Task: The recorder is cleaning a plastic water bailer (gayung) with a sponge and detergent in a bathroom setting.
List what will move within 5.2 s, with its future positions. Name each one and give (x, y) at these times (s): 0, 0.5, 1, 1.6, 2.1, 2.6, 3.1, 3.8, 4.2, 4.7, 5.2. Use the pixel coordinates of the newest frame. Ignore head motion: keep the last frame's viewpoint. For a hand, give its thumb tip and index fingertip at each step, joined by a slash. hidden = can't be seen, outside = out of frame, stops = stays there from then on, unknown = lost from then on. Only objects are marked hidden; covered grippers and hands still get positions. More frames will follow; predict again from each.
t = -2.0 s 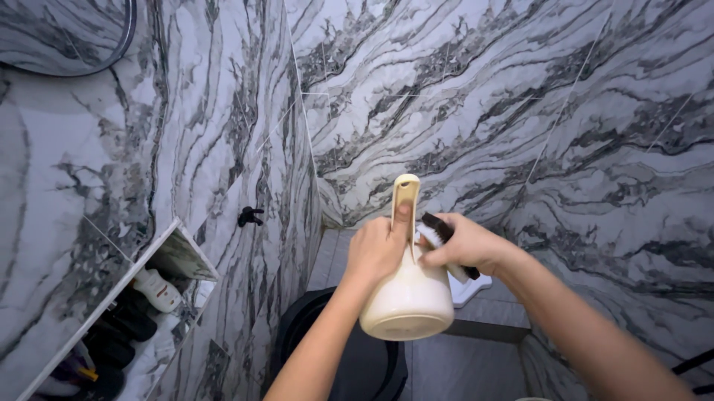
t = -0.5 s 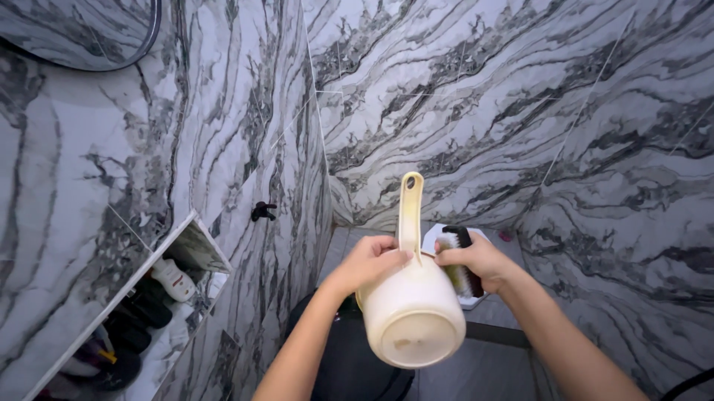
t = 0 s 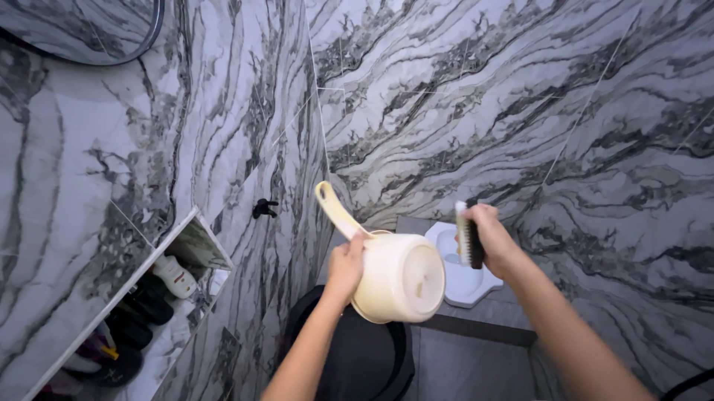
cream plastic water bailer: (393, 273) (393, 278) (387, 266) (385, 248) (383, 253) (385, 259) (388, 238) (392, 228) (394, 222) (383, 235) (397, 232)
black scrub brush with white bristles: (469, 236) (431, 248) (403, 241) (423, 266) (440, 238) (416, 231) (421, 247) (452, 237) (400, 255) (441, 253) (447, 269)
left hand: (361, 234)/(370, 250) (351, 256)/(369, 259) (352, 245)/(365, 249) (338, 236)/(357, 241) (338, 232)/(356, 238) (348, 236)/(365, 241) (351, 225)/(372, 224) (336, 236)/(354, 220) (355, 231)/(373, 214) (342, 240)/(359, 220) (362, 242)/(375, 233)
right hand: (463, 209)/(461, 220) (412, 262)/(419, 228) (396, 255)/(405, 220) (410, 274)/(421, 239) (422, 247)/(437, 215) (406, 242)/(419, 209) (413, 257)/(425, 223) (442, 242)/(453, 219) (401, 272)/(384, 250) (443, 270)/(438, 245) (457, 233)/(437, 230)

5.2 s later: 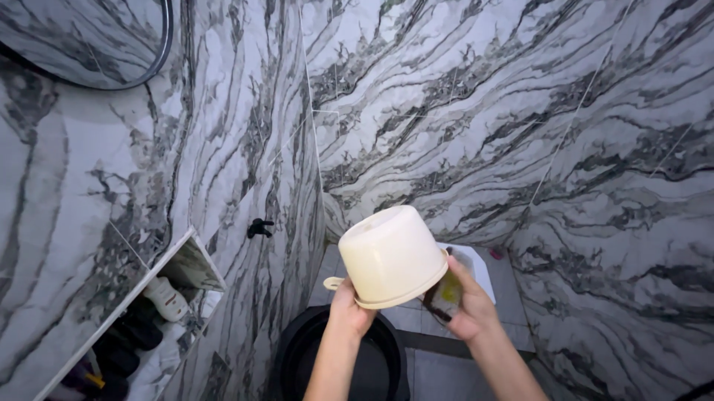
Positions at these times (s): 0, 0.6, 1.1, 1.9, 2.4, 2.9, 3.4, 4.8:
cream plastic water bailer: (392, 257) (391, 261) (390, 252) (391, 239) (397, 264) (380, 267) (390, 266) (388, 265)
black scrub brush with white bristles: (443, 296) (451, 296) (448, 281) (435, 283) (428, 272) (399, 269) (460, 287) (447, 280)
left hand: (357, 268)/(370, 259) (355, 270)/(369, 256) (357, 263)/(380, 241) (362, 264)/(399, 241) (384, 267)/(397, 251) (385, 282)/(390, 266) (341, 264)/(357, 255) (351, 269)/(377, 246)
right hand: (452, 259)/(432, 256) (467, 275)/(455, 258) (433, 295)/(449, 254) (416, 300)/(437, 253) (414, 287)/(431, 244) (383, 283)/(396, 242) (425, 310)/(444, 269) (426, 288)/(447, 248)

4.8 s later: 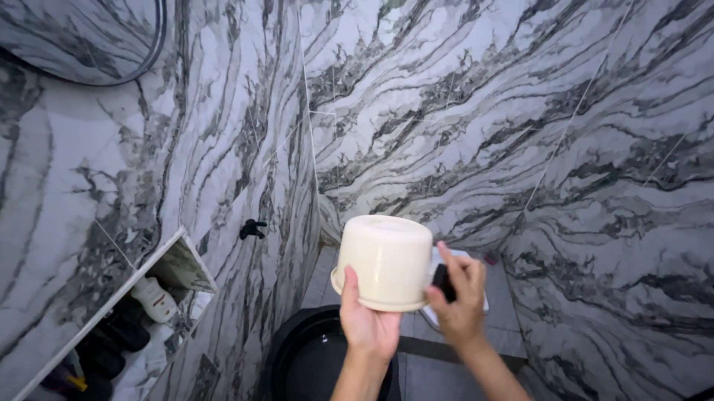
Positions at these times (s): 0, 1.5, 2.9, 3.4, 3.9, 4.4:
cream plastic water bailer: (384, 264) (407, 267) (388, 245) (399, 268) (384, 249) (393, 272)
black scrub brush with white bristles: (443, 280) (470, 264) (458, 255) (452, 276) (459, 291) (397, 259)
left hand: (346, 267)/(373, 244) (360, 266)/(381, 249) (387, 300)/(386, 296) (387, 256)/(371, 221) (351, 252)/(350, 244) (325, 246)/(350, 255)
right hand: (421, 287)/(443, 247) (472, 260)/(475, 252) (431, 254)/(437, 246) (432, 271)/(434, 262) (462, 267)/(446, 266) (400, 243)/(438, 226)

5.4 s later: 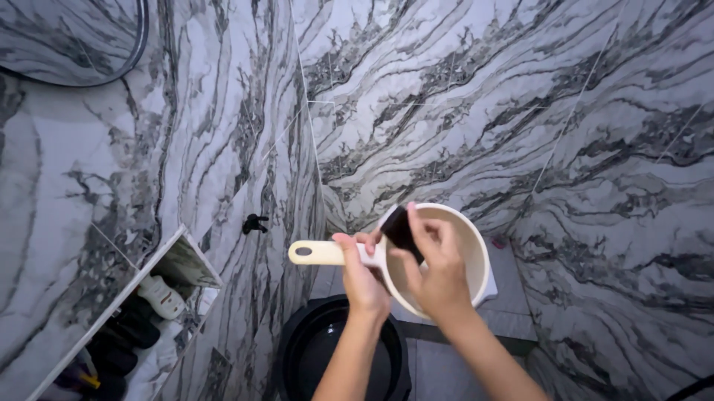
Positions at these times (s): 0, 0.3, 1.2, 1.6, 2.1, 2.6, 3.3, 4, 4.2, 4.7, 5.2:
cream plastic water bailer: (430, 258) (442, 257) (435, 251) (404, 286) (413, 274) (402, 251) (408, 256) (433, 273) (440, 268) (436, 286) (423, 323)
black scrub brush with white bristles: (399, 232) (397, 238) (398, 280) (413, 257) (415, 304) (400, 225) (386, 230) (405, 248) (402, 277) (413, 265) (421, 285)
left hand: (335, 240)/(366, 254) (336, 237)/(370, 257) (346, 242)/(369, 267) (391, 205)/(396, 225) (383, 202)/(385, 219) (332, 233)/(338, 249) (334, 232)/(336, 252) (352, 233)/(358, 251) (347, 229)/(358, 247) (352, 245)/(367, 263) (305, 275)/(364, 279)
right hand: (398, 253)/(413, 206) (409, 265)/(399, 217) (399, 267)/(399, 271) (426, 281)/(410, 254) (419, 314)/(412, 292) (397, 231)/(414, 206) (379, 248)/(394, 210) (399, 271)/(407, 219) (403, 293)/(396, 241) (409, 286)/(407, 237) (423, 300)/(408, 245)

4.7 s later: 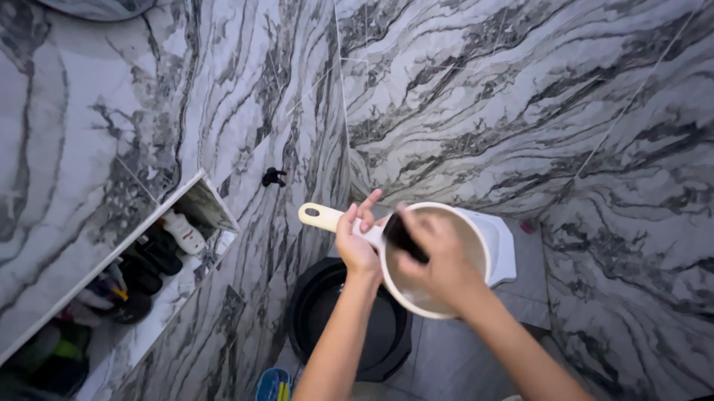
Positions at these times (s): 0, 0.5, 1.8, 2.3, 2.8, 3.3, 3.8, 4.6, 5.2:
cream plastic water bailer: (430, 262) (408, 295) (248, 384) (213, 376) outside outside (301, 395) (334, 268) (341, 260)
black scrub brush with white bristles: (405, 237) (408, 257) (174, 359) (235, 349) (267, 369) (327, 373) (300, 365) hidden hidden
left hand: (350, 210)/(363, 229) (300, 232)/(357, 245) (150, 345)/(188, 348) (118, 381)/(159, 376) outside outside outside (295, 237)/(308, 243) (320, 228)/(325, 230)
right hand: (399, 257)/(403, 208) (408, 273)/(401, 216) (169, 364)/(162, 329) (230, 360)/(229, 322) (249, 357)/(246, 358) (330, 360)/(330, 360) (310, 361)/(304, 351) (303, 185)/(304, 176) (304, 180)/(304, 176)

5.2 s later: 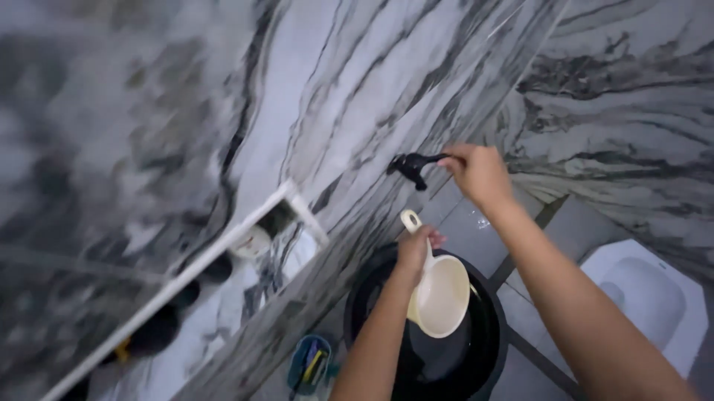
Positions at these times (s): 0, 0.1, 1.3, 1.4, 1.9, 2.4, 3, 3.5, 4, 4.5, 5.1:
cream plastic water bailer: (438, 293) (446, 277) (452, 282) (454, 275) (426, 242) (446, 249) (452, 241) (460, 250) (458, 242) (436, 246) (449, 250)
left hand: (428, 226)/(435, 232) (437, 222)/(442, 226) (433, 237)/(432, 250) (425, 234)/(428, 251) (409, 237)/(416, 238) (395, 224)/(426, 224) (399, 218)/(432, 220) (408, 222)/(439, 222) (399, 212)/(434, 211) (387, 221)/(419, 223) (393, 214)/(427, 220)
right hand: (442, 160)/(445, 150) (445, 167)/(446, 154) (461, 254)/(456, 253) (457, 243)/(451, 242) (442, 239)/(429, 227) (429, 259)/(414, 229) (439, 252)/(426, 227) (439, 246)/(423, 231) (439, 240)/(423, 229) (443, 232)/(446, 228) (433, 243)/(420, 230)

